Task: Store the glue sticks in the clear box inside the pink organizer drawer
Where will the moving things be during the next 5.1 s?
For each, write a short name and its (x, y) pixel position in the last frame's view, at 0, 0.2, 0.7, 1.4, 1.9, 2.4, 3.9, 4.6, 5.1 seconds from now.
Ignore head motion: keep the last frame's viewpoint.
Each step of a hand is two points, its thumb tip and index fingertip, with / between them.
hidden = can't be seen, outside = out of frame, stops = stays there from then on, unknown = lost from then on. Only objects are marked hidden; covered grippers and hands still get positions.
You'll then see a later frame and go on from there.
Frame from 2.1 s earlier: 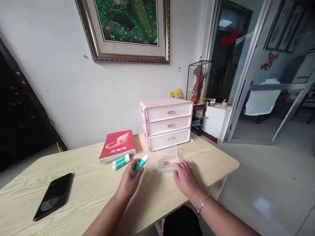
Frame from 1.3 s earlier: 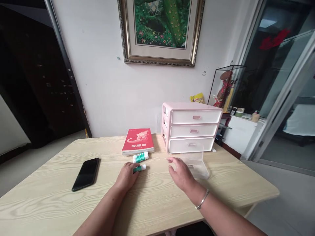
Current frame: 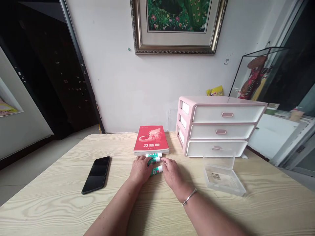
green and white glue stick: (156, 171) (156, 171) (156, 171) (156, 171) (156, 171) (156, 171) (168, 181) (163, 171) (162, 170)
green and white glue stick: (154, 161) (154, 162) (162, 165) (164, 173) (155, 163) (155, 160) (161, 162) stops
white glue stick cap: (158, 159) (159, 160) hidden hidden (179, 161) hidden hidden (181, 169) (181, 169)
left hand: (151, 164)/(152, 159) (154, 165)/(154, 163) (161, 169)/(163, 164) (167, 170)/(162, 178) (155, 159)/(159, 165) (150, 162)/(154, 158) (168, 172)/(168, 183) (161, 175)/(162, 172) (160, 168)/(155, 158)
right hand: (166, 164)/(160, 159) (166, 161)/(163, 158) (167, 156)/(166, 165) (171, 162)/(165, 164) (183, 155)/(178, 155) (173, 165)/(171, 162) (170, 166)/(165, 168) (186, 156)/(185, 156) (185, 163)/(185, 163)

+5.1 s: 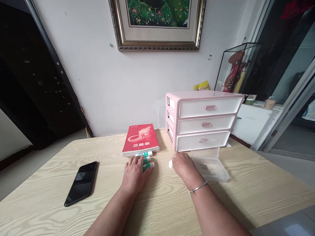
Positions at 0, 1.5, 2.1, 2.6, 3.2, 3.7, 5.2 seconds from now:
green and white glue stick: (145, 154) (146, 156) (156, 159) (160, 165) (138, 154) (146, 158) (147, 162)
white glue stick cap: (150, 153) (150, 154) (162, 158) (163, 157) (165, 156) (170, 156) (173, 164)
left hand: (150, 166)/(145, 157) (143, 157)/(143, 157) (153, 163)/(154, 159) (163, 168)/(161, 170) (142, 153)/(141, 152) (151, 165)/(149, 157) (147, 163)/(149, 159)
right hand: (175, 158)/(174, 158) (166, 156)/(163, 159) (165, 149)/(161, 156) (164, 156)/(161, 156) (169, 150)/(166, 149) (171, 156)/(169, 151) (177, 150)/(172, 148)

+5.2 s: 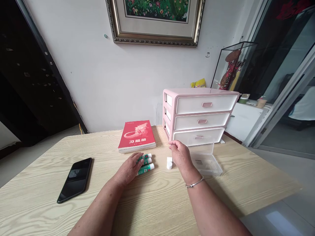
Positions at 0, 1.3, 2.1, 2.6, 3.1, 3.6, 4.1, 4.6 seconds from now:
left hand: (144, 159)/(146, 155) (105, 136)/(114, 174) (96, 136)/(110, 165) (87, 145)/(107, 177) (65, 152)/(102, 189) (97, 145)/(115, 180) (99, 145)/(116, 179) (129, 142)/(125, 160)
right hand: (174, 146)/(169, 144) (169, 128)/(168, 160) (166, 128)/(162, 155) (172, 137)/(165, 170) (162, 136)/(163, 177) (165, 135)/(165, 172) (163, 135)/(163, 171) (162, 134)/(168, 147)

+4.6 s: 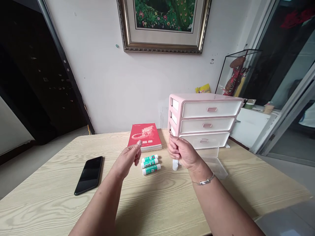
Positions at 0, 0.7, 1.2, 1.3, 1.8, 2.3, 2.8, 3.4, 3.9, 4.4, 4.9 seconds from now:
green and white glue stick: (150, 158) (150, 158) (150, 158) (150, 158) (150, 158) (152, 160) (152, 160) (153, 160) (153, 162) (152, 160) (157, 157)
white glue stick cap: (175, 161) (175, 161) (175, 161) (175, 161) (175, 161) (171, 163) (169, 162) (165, 161) (164, 158) (162, 157) (164, 154)
left hand: (140, 141)/(137, 158) (153, 159)/(153, 155) (151, 159)/(150, 155) (149, 159)/(150, 155) (147, 161)/(151, 158) (149, 162)/(151, 159) (149, 162)/(152, 162) (150, 160)/(150, 161) (152, 162)/(153, 164) (152, 159)/(152, 160) (154, 158)/(155, 159)
right hand: (170, 135)/(175, 148) (171, 162)/(170, 160) (174, 162)/(169, 158) (173, 163)/(170, 158) (179, 160)/(174, 155) (172, 165)/(167, 158) (169, 164)/(166, 162) (164, 164)/(162, 160) (164, 161)/(161, 158) (163, 160)/(161, 155) (162, 156)/(159, 150)

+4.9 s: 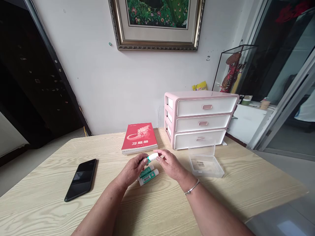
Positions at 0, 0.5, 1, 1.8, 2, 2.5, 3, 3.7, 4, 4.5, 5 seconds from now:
green and white glue stick: (147, 171) (147, 171) (147, 171) (147, 171) (147, 171) (147, 171) (147, 171) (147, 171) (147, 168) (144, 162) (149, 161)
green and white glue stick: (149, 159) (150, 161) (143, 162) (150, 165) (147, 160) (136, 157) (136, 163) (144, 158) (141, 154) stops
white glue stick cap: hidden hidden hidden hidden hidden (170, 163) (170, 163) (168, 161) (163, 160) (159, 155) (158, 154)
white glue stick cap: (156, 155) (155, 158) (148, 156) (154, 162) (149, 158) (140, 155) (140, 155) (149, 156) (147, 153) stops
left hand: (148, 159)/(150, 160) (151, 160)/(153, 160) (145, 152)/(145, 168) (152, 158)/(148, 171) (149, 154)/(142, 169) (141, 152)/(135, 164) (134, 150)/(140, 163) (138, 159)/(142, 153) (148, 171)/(148, 174) (149, 165)/(147, 166) (153, 163)/(153, 167)
right hand: (157, 157)/(154, 151) (155, 157)/(152, 154) (153, 160)/(151, 150) (156, 153)/(150, 159) (163, 149)/(157, 150) (170, 145)/(165, 147) (172, 148)/(169, 149) (169, 163)/(167, 160) (166, 159)/(162, 156) (160, 153)/(158, 149) (161, 153)/(157, 147)

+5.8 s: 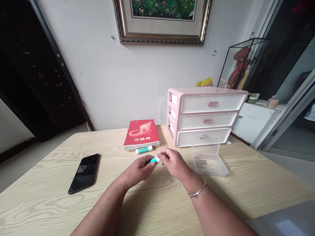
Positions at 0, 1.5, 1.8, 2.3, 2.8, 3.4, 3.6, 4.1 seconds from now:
green and white glue stick: (151, 174) (151, 174) (151, 174) (151, 174) (151, 174) (151, 174) (147, 166) (146, 157)
green and white glue stick: (153, 161) (152, 161) (144, 156) (135, 156) (139, 154) (142, 157) (146, 157) (146, 157)
white glue stick cap: (158, 159) (157, 157) (153, 155) (147, 152) (143, 150) (147, 156) (147, 156) hidden
white glue stick cap: (175, 168) (175, 168) (175, 168) (175, 168) (175, 168) (174, 166) (174, 165) (164, 153)
left hand: (157, 162)/(154, 169) (155, 163)/(156, 159) (149, 150)/(145, 163) (136, 148)/(136, 157) (139, 156)/(140, 151) (144, 156)/(142, 154) (150, 168)/(147, 164) (152, 156)/(153, 154)
right hand: (158, 154)/(157, 157) (157, 152)/(156, 156) (166, 146)/(162, 148) (170, 144)/(166, 147) (173, 152)/(172, 152) (173, 164)/(174, 158) (174, 169)/(173, 163) (162, 153)/(160, 147)

